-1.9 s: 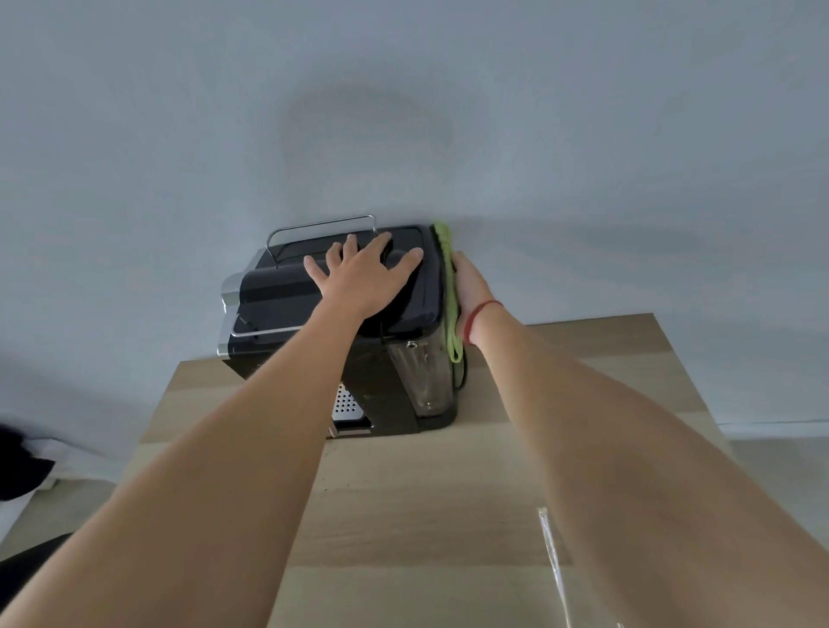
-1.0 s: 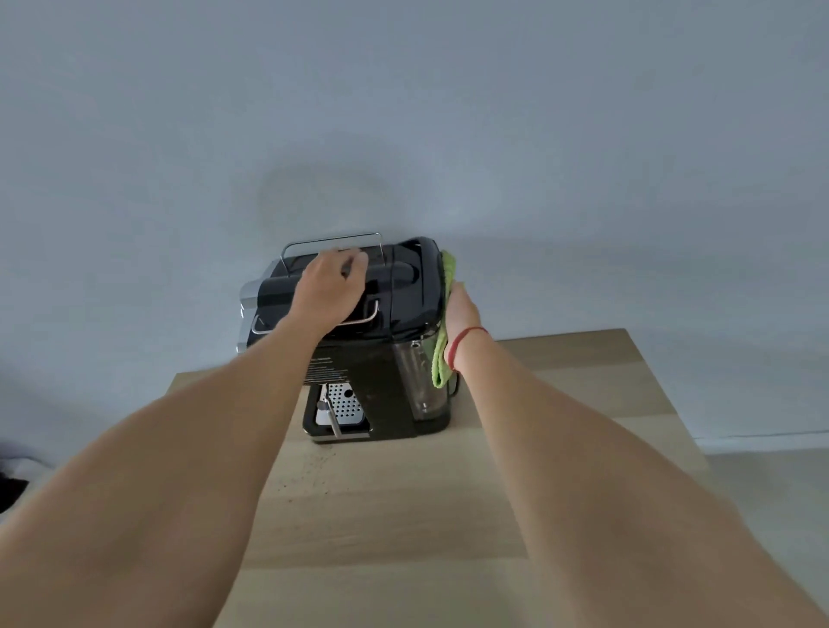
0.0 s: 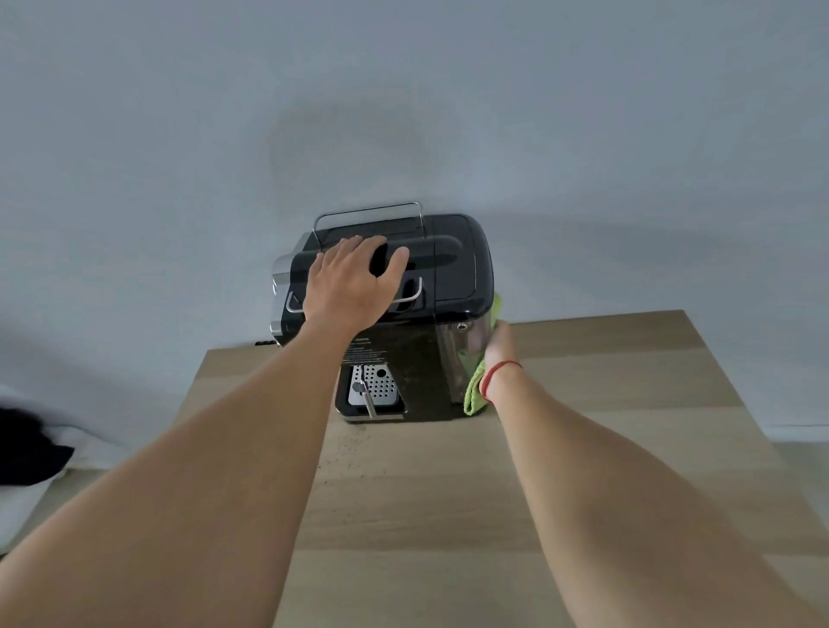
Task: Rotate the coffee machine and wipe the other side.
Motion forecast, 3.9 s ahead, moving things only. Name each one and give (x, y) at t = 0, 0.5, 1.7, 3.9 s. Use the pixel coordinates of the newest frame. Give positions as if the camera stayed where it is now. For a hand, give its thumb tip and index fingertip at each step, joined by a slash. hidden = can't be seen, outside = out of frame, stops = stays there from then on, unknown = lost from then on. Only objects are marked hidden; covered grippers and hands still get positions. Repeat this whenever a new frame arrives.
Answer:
black espresso machine: (391, 317) (398, 311) (366, 343) (383, 366)
green cleaning cloth: (481, 369) (494, 324) (430, 344) (465, 323)
left hand: (402, 250)/(382, 237) (406, 248)/(385, 236) (379, 300)/(340, 343) (361, 302)/(371, 275)
right hand: (494, 323)/(469, 320) (484, 268)/(464, 285) (482, 317)/(457, 330) (449, 317)/(467, 316)

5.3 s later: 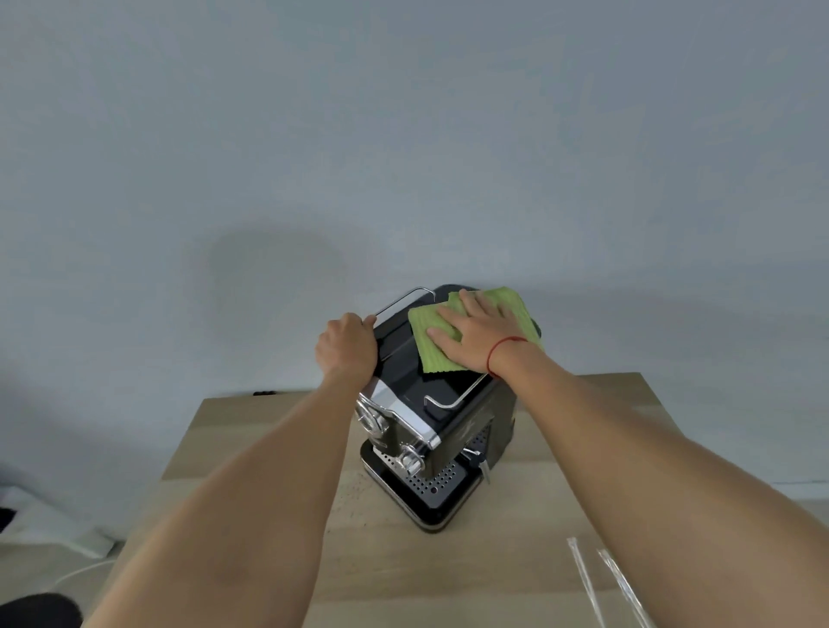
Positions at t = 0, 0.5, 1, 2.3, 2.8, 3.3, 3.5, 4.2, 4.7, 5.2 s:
black espresso machine: (438, 401) (437, 417) (437, 414) (442, 423) (442, 423) (442, 423) (442, 423) (442, 423) (441, 415) (448, 404)
green cleaning cloth: (469, 329) (463, 354) (428, 358) (427, 367) (442, 366) (422, 342) (388, 338) outside stops
left hand: (368, 313)/(352, 334) (366, 331)/(350, 362) (361, 333)/(378, 355) (372, 306)/(367, 318) (416, 344)/(384, 346) (375, 342)/(373, 334) (327, 311)/(333, 321) outside/(384, 620) (324, 406)/(307, 401) (368, 346)/(371, 369)
right hand: (430, 329)/(438, 307) (431, 355)/(438, 325) (372, 372)/(365, 366) (431, 332)/(415, 341) (466, 355)/(484, 338) (426, 327)/(443, 329) (391, 329)/(410, 322) outside (515, 395)/(505, 405) (512, 382)/(503, 364)

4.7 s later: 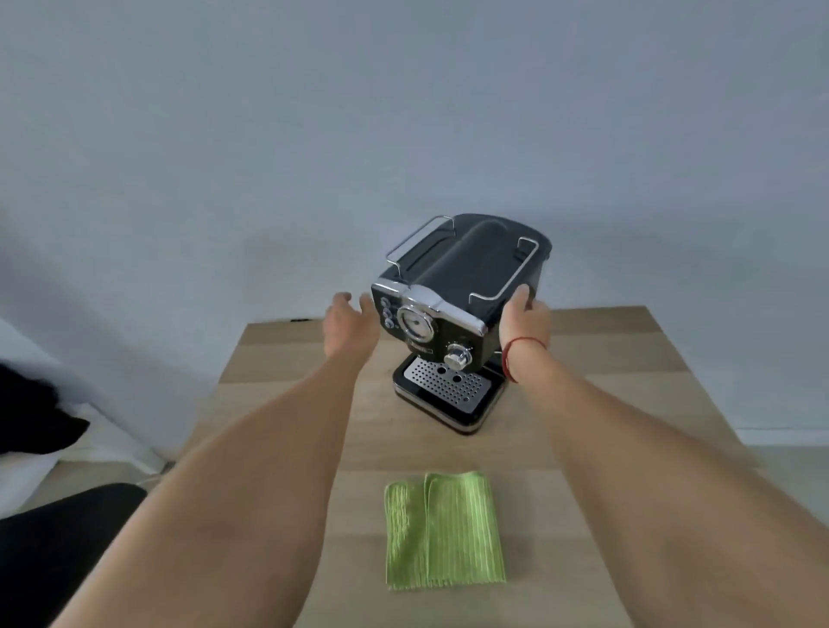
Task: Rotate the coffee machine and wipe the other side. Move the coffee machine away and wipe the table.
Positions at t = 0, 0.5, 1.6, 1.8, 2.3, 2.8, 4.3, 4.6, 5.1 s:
green cleaning cloth: (443, 531) (443, 531) (443, 531) (443, 531) (443, 531) (443, 526) (329, 417) (353, 425) (348, 361)
left hand: (363, 294)/(348, 296) (399, 251)/(402, 269) (399, 265)/(419, 261) (397, 268)/(417, 267) (408, 253)/(420, 261) (410, 469)/(386, 480) (238, 410)/(232, 393) (241, 411)/(231, 393) (274, 388)/(264, 369)
right hand: (525, 285)/(516, 302) (523, 281)/(516, 268) (519, 247)/(513, 234) (517, 247)/(512, 234) (514, 240)/(508, 258) (476, 458)/(485, 461) (258, 413)/(278, 379) (299, 424)/(291, 409) (325, 345)/(325, 329)

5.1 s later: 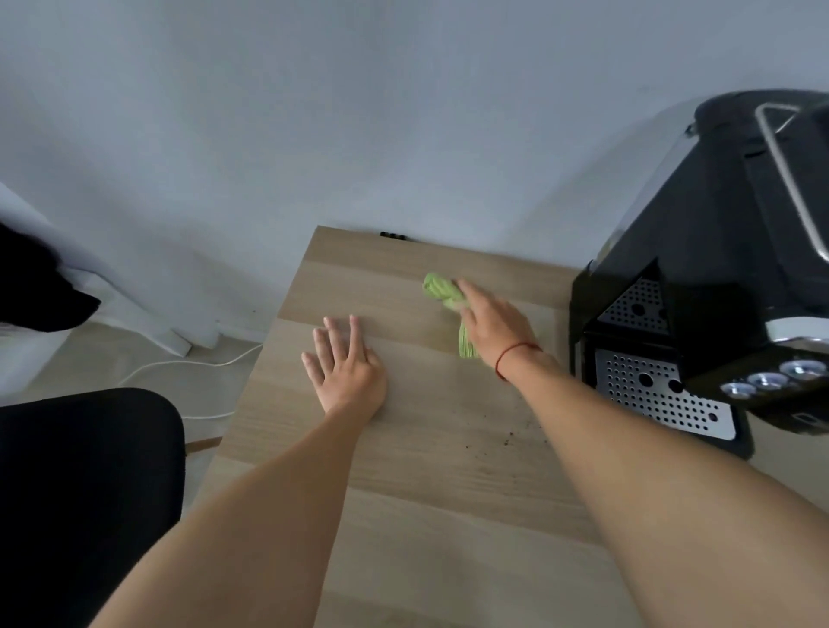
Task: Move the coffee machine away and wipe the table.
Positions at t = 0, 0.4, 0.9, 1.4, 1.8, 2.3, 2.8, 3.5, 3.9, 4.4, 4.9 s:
green cleaning cloth: (456, 311) (478, 361) (526, 343) (535, 294) (527, 352) (556, 361) (508, 384) (463, 461) (370, 430) (482, 483) (384, 511)
left hand: (364, 348)/(349, 313) (395, 343)/(358, 315) (379, 348)/(361, 319) (425, 340)/(409, 311) (424, 338)/(411, 312) (404, 360)/(399, 344) (346, 405)/(325, 371) (328, 438)/(311, 399) (301, 443)/(299, 401) (298, 476)/(279, 435) (274, 488)/(269, 446)
right hand: (458, 304)/(457, 273) (457, 360)/(458, 319) (525, 351)/(514, 309) (540, 305)/(523, 279) (523, 369)/(532, 325) (561, 366)/(543, 333) (523, 382)/(498, 341) (475, 451)/(418, 420) (363, 432)/(325, 397) (486, 461)/(431, 426) (387, 505)/(325, 482)

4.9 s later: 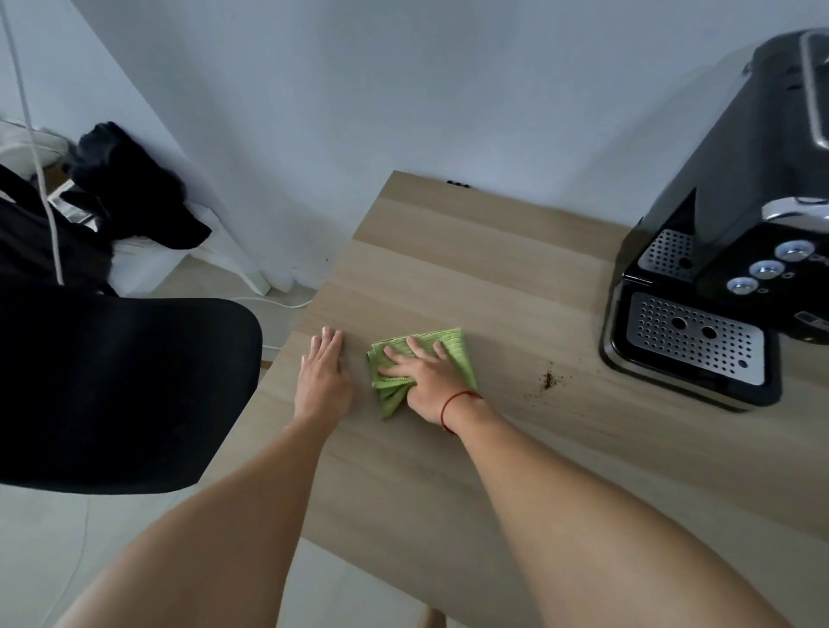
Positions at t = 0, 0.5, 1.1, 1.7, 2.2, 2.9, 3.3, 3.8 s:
green cleaning cloth: (420, 369) (524, 306) (538, 342) (542, 349) (613, 391) (614, 416) (539, 402) (545, 398)
left hand: (335, 357)/(335, 329) (428, 354)/(411, 320) (473, 357)/(459, 322) (480, 338)/(476, 305) (488, 407)/(480, 368) (464, 419)/(453, 378) (466, 417)/(456, 378) (428, 406)/(416, 377)
right hand: (422, 387)/(374, 361) (544, 314)/(511, 297) (556, 347)/(538, 323) (548, 362)/(549, 319) (638, 400)/(621, 367) (636, 436)/(628, 409) (526, 425)/(510, 383) (557, 411)/(527, 365)

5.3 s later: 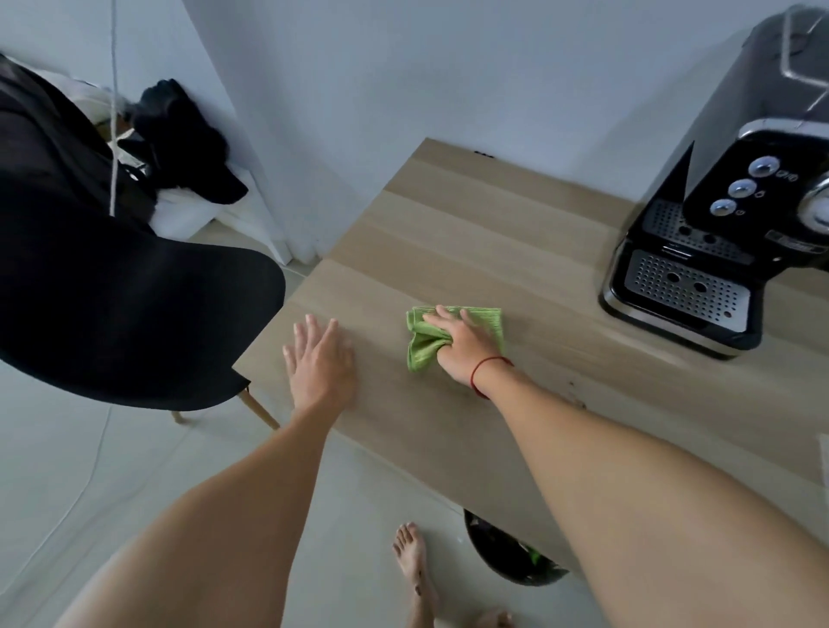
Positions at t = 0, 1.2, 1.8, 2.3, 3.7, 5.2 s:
green cleaning cloth: (448, 335) (467, 408) (557, 394) (529, 377) (492, 384) (616, 406)
left hand: (341, 340)/(326, 313) (375, 348)/(364, 316) (457, 368)/(450, 333) (411, 366)/(413, 341) (418, 376)/(421, 343) (506, 375)/(502, 340)
right hand: (449, 348)/(422, 311) (475, 426)/(424, 398) (575, 407)/(525, 369) (530, 394)/(491, 347) (475, 336)/(464, 365) (578, 380)/(592, 347)

